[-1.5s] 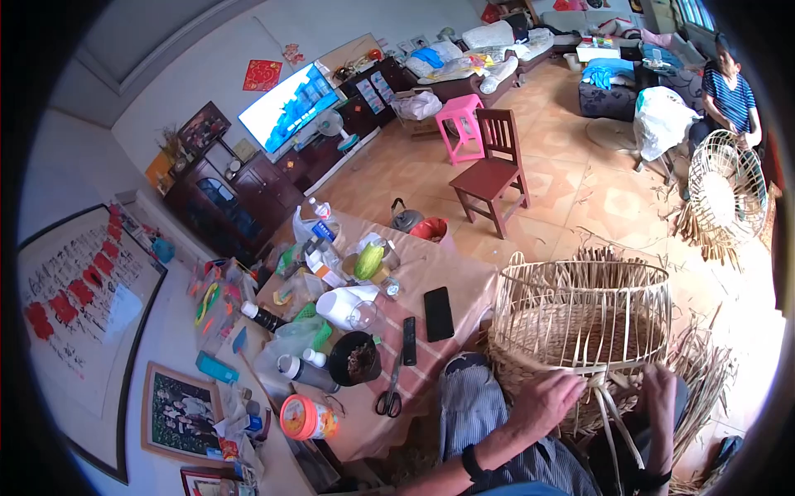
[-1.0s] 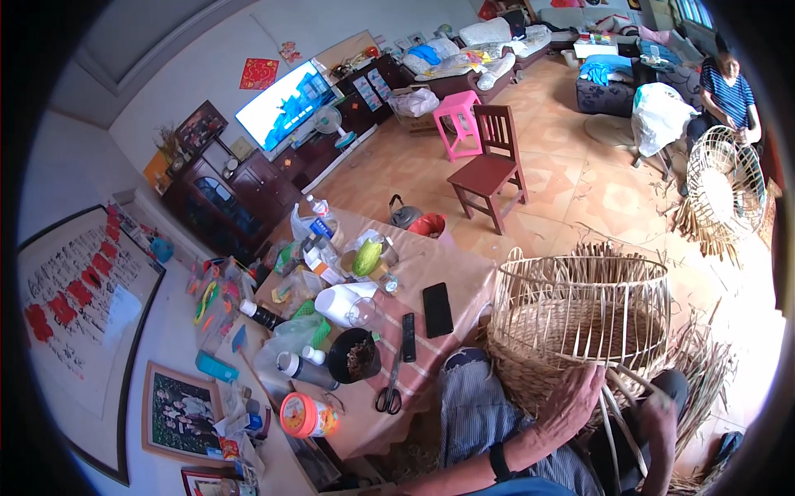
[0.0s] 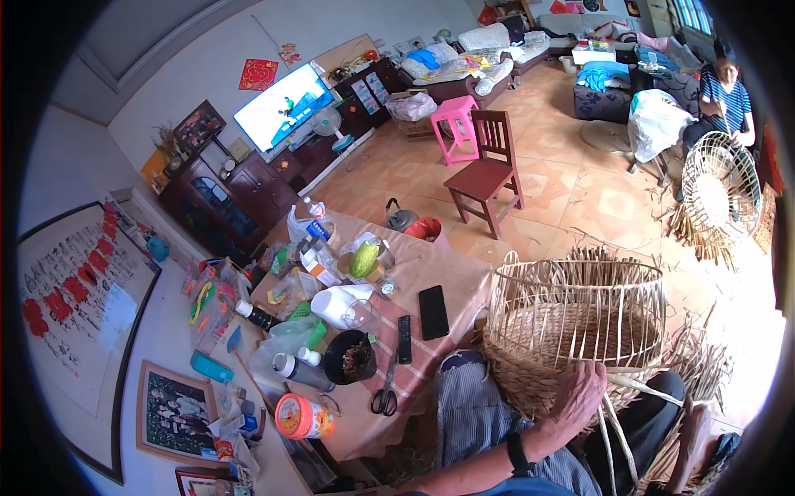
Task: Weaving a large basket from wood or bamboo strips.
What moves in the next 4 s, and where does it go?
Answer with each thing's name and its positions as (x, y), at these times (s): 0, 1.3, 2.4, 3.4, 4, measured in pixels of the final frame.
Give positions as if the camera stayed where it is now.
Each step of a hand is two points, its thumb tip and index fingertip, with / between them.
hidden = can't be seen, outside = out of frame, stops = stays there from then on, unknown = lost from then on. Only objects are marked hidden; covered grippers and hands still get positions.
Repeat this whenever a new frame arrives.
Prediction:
left hand: (594, 378)/(592, 371) (571, 373)/(563, 375) (561, 376)/(564, 372) (567, 394)/(573, 374) (575, 384)/(574, 350)
right hand: (690, 401)/(692, 413) (613, 371)/(629, 342) (639, 400)/(647, 403) (658, 399)/(627, 415) (612, 316)/(611, 317)

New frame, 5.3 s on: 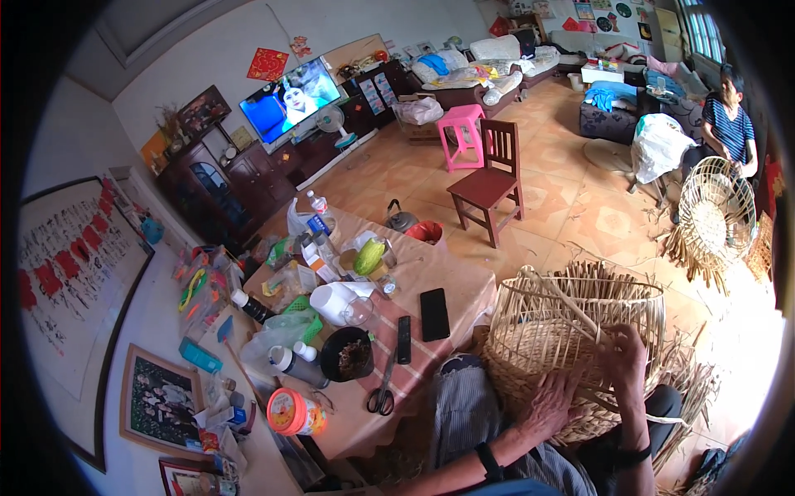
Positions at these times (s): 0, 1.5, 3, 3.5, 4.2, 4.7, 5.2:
left hand: (590, 405)/(581, 357) (578, 379)/(578, 373) (561, 400)/(581, 386) (578, 401)/(587, 391) (591, 393)/(595, 368) (587, 382)/(588, 367) (589, 378)/(589, 373)
right hand: (600, 349)/(612, 332) (681, 420)/(666, 427) (594, 444)/(600, 433) (676, 430)/(657, 447) (628, 354)/(623, 362) (601, 340)/(605, 336) (607, 355)/(615, 335)

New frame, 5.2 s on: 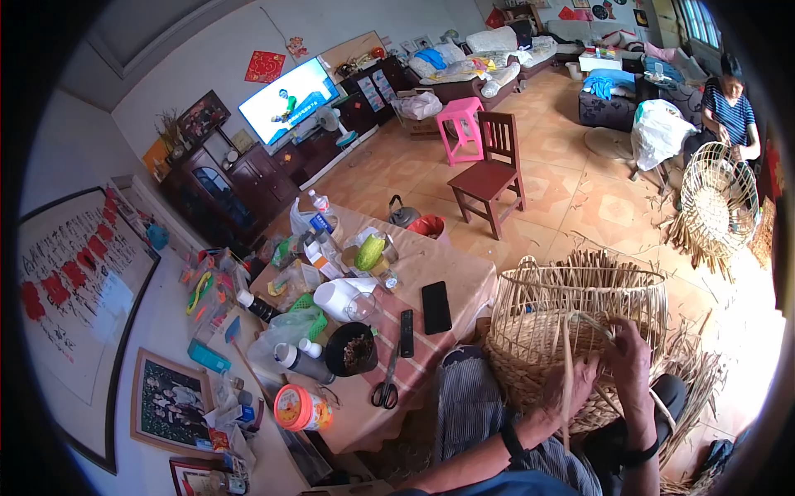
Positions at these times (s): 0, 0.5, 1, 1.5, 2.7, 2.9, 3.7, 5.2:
large woven basket: (576, 342) (577, 344) (576, 342) (578, 340) (591, 339) (595, 337) (580, 342) (578, 342)
left hand: (591, 368)/(591, 363) (598, 373)/(593, 362) (589, 381)/(592, 360) (594, 377)/(590, 375) (556, 369)/(573, 358) (580, 384)/(601, 369) (592, 381)/(594, 375) (604, 373)/(592, 376)
right hand: (608, 345)/(616, 324) (625, 383)/(630, 383) (640, 336)/(643, 336) (605, 388)/(608, 388) (665, 415)/(652, 434) (589, 435)/(606, 415) (611, 382)/(619, 374) (640, 329)/(644, 324)

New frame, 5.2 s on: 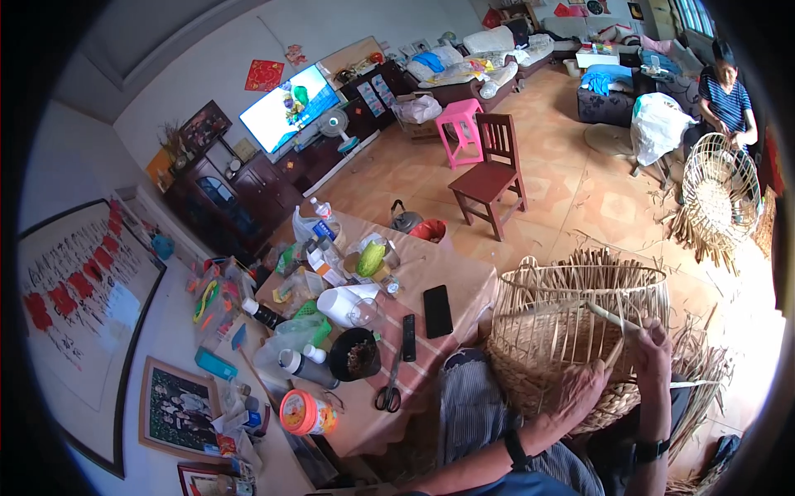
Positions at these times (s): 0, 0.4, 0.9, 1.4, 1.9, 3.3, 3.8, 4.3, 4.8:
left hand: (606, 373)/(594, 376) (607, 380)/(599, 376) (614, 384)/(606, 379) (597, 372)/(582, 386) (555, 358)/(553, 356) (551, 356)/(561, 352) (550, 380)/(565, 364) (564, 373)/(561, 360) (555, 371)/(562, 352)
right hand: (641, 328)/(645, 323) (624, 401)/(628, 411) (672, 355)/(671, 355) (650, 352)/(644, 365) (648, 366)/(642, 362) (544, 413)/(548, 414) (574, 385)/(562, 405) (588, 388)/(591, 385) (572, 359)/(578, 355)

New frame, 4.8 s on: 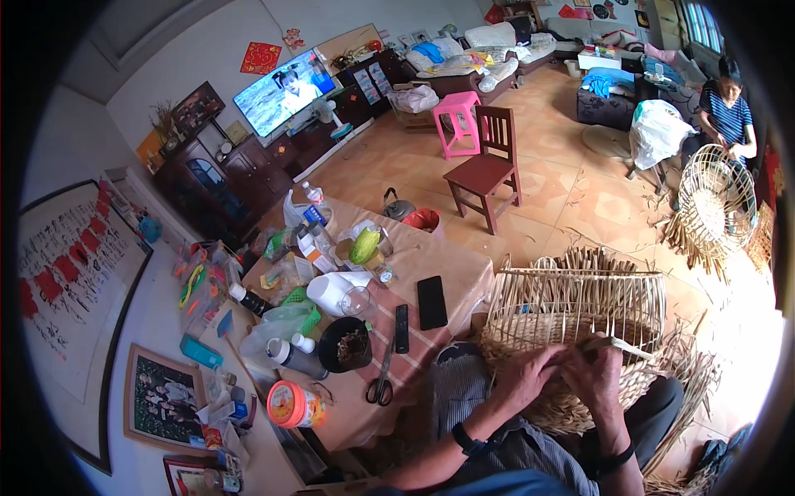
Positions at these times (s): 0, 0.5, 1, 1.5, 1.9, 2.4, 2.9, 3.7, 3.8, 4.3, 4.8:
large woven basket: (574, 342) (572, 343) (574, 343) (574, 342) (574, 342) (573, 340) (575, 341) (597, 333) (595, 328) (591, 331) (583, 330)
left hand: (553, 368)/(560, 348) (542, 386)/(559, 356) (555, 364)/(561, 342) (565, 358)/(569, 349) (568, 357)/(564, 351) (483, 337)/(483, 334) (477, 344)/(473, 341) (547, 366)/(557, 354) (544, 357)/(547, 347) (521, 339)/(520, 338) (509, 331)/(505, 329)
right hand: (570, 356)/(576, 352) (570, 359)/(575, 352) (565, 368)/(568, 358) (573, 368)/(578, 356) (571, 364)/(580, 356) (602, 371)/(611, 359) (604, 356)/(607, 364) (652, 362)/(640, 372) (662, 367)/(651, 369) (702, 452)/(695, 451) outside

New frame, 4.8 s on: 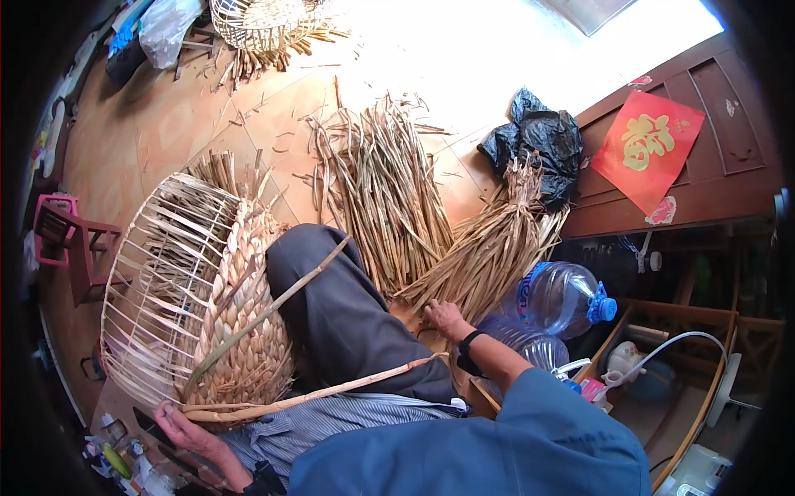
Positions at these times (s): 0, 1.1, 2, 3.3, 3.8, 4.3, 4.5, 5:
large woven basket: (199, 298) (197, 291) (170, 337) (177, 363) (173, 369) stops
dried weaving strip: hidden hidden (218, 307) (240, 322) (223, 326) (235, 330) (235, 332) (216, 336)
left hand: (164, 409)/(167, 402) (163, 406)/(166, 400) (180, 418)/(172, 412) (194, 385)/(180, 378) (200, 394)/(196, 391) (192, 385)/(184, 375) (190, 385)/(184, 374) (186, 396)/(187, 383)
right hand: (431, 319)/(432, 316) (425, 297)/(420, 315) (273, 321)/(257, 306) (210, 386)/(196, 371) (206, 372)/(200, 367) (217, 380)/(213, 375) (226, 352)/(215, 352) (263, 412)/(256, 397)

